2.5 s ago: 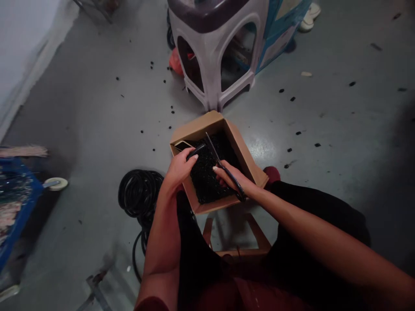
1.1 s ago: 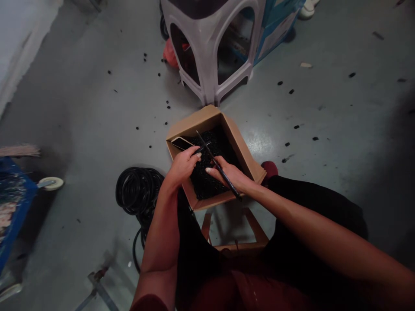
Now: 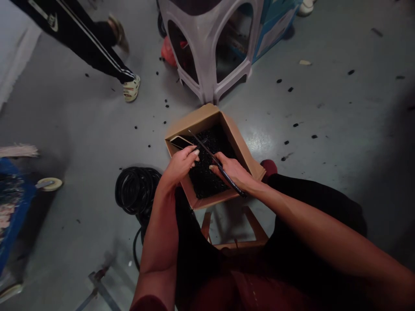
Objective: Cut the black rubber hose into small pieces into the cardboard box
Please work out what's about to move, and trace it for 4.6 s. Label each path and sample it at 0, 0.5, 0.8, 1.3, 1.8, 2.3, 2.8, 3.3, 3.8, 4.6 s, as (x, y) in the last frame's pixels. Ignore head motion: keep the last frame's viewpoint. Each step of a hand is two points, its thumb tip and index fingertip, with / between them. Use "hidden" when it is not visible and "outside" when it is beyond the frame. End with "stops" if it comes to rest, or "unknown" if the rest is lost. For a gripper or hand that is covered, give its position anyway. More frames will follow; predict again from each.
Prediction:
large black-handled scissors: (216, 161) (218, 161) (216, 162) (217, 162) (215, 162) (215, 164) (216, 165) (224, 147) (231, 141) (221, 150)
long coiled black rubber hose: (140, 194) (137, 197) (131, 205) (129, 208) (135, 197) (137, 196) (139, 195) (141, 194) (142, 194) (136, 195)
left hand: (198, 151)/(202, 149) (198, 152)/(202, 154) (198, 156)/(202, 155) (198, 155)/(201, 159) (198, 154)/(201, 161) (197, 156)/(197, 164) (197, 157)/(199, 163) (205, 160)/(207, 153) (210, 164)/(213, 157) (190, 146)/(192, 143)
right hand: (212, 167)/(214, 166) (210, 168)/(212, 165) (207, 170)/(209, 167) (210, 170)/(213, 169) (212, 170)/(214, 170) (211, 172)/(215, 172) (211, 172)/(215, 173) (214, 159)/(217, 153) (220, 153)/(222, 144) (212, 160)/(215, 153)

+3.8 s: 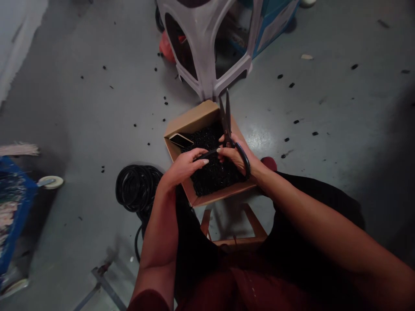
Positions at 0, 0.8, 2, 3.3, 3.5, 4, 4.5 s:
large black-handled scissors: (230, 138) (219, 148) (213, 156) stops
left hand: (208, 161)/(211, 155) (187, 144)/(190, 140) (194, 146)/(196, 150) (194, 149)/(195, 154) (193, 145)/(192, 158) (192, 151)/(194, 151) (194, 152)/(196, 153)
right hand: (218, 151)/(220, 141) (210, 158)/(213, 150) (204, 167)/(208, 158) (210, 163)/(213, 162) stops

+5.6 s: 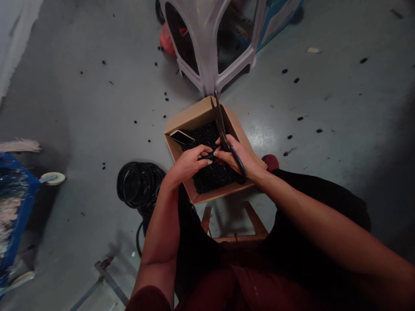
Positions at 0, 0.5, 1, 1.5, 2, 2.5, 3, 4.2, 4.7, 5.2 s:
large black-handled scissors: (225, 142) (235, 130) (233, 133) (216, 152) (212, 155) (213, 155) (214, 154) (215, 209) (234, 239) (250, 265)
long coiled black rubber hose: (140, 187) (140, 188) (137, 188) (126, 189) (131, 189) (133, 188) (135, 188) hidden hidden hidden
left hand: (210, 162)/(213, 153) (211, 155)/(207, 166) (200, 150)/(203, 151) (181, 141)/(185, 142) (186, 141)/(190, 141) (190, 143)/(193, 143) (194, 145)/(198, 147) (182, 200)/(184, 188) unknown
right hand: (214, 154)/(218, 145) (223, 141)/(226, 132) (223, 147)/(224, 137) (206, 161)/(210, 157) (203, 165)/(208, 162) (203, 165)/(208, 162) (205, 163)/(208, 160) (200, 228)/(205, 202) unknown

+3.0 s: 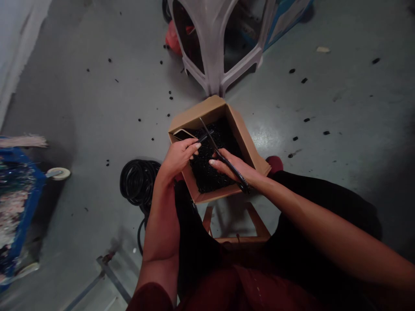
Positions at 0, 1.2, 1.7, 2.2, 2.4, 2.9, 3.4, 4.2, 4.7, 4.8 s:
large black-handled scissors: (219, 154) (219, 209) (237, 240) (253, 266) (251, 257) (247, 257) (242, 253) (241, 247) (241, 249) (243, 251)
long coiled black rubber hose: (139, 186) hidden hidden hidden hidden outside (127, 296) (125, 302) outside outside
left hand: (199, 144)/(203, 146) (187, 199)/(189, 187) unknown
right hand: (210, 162)/(212, 159) (204, 228)/(209, 202) unknown

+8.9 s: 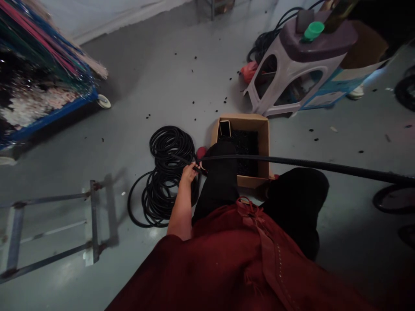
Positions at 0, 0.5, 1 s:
left hand: (195, 160)/(197, 163) (165, 155)/(170, 153) (174, 142)/(176, 139)

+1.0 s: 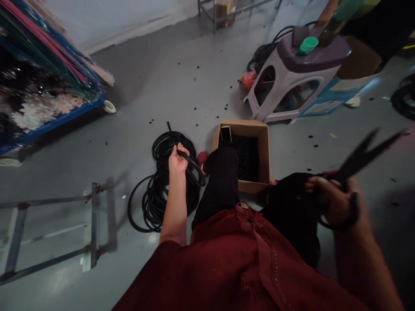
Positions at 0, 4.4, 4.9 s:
large black-handled scissors: (347, 173) hidden (244, 155)
long coiled black rubber hose: (170, 177) (168, 186) (174, 171)
left hand: (176, 146)/(178, 144) (170, 196)/(169, 195) (236, 172)/(232, 167)

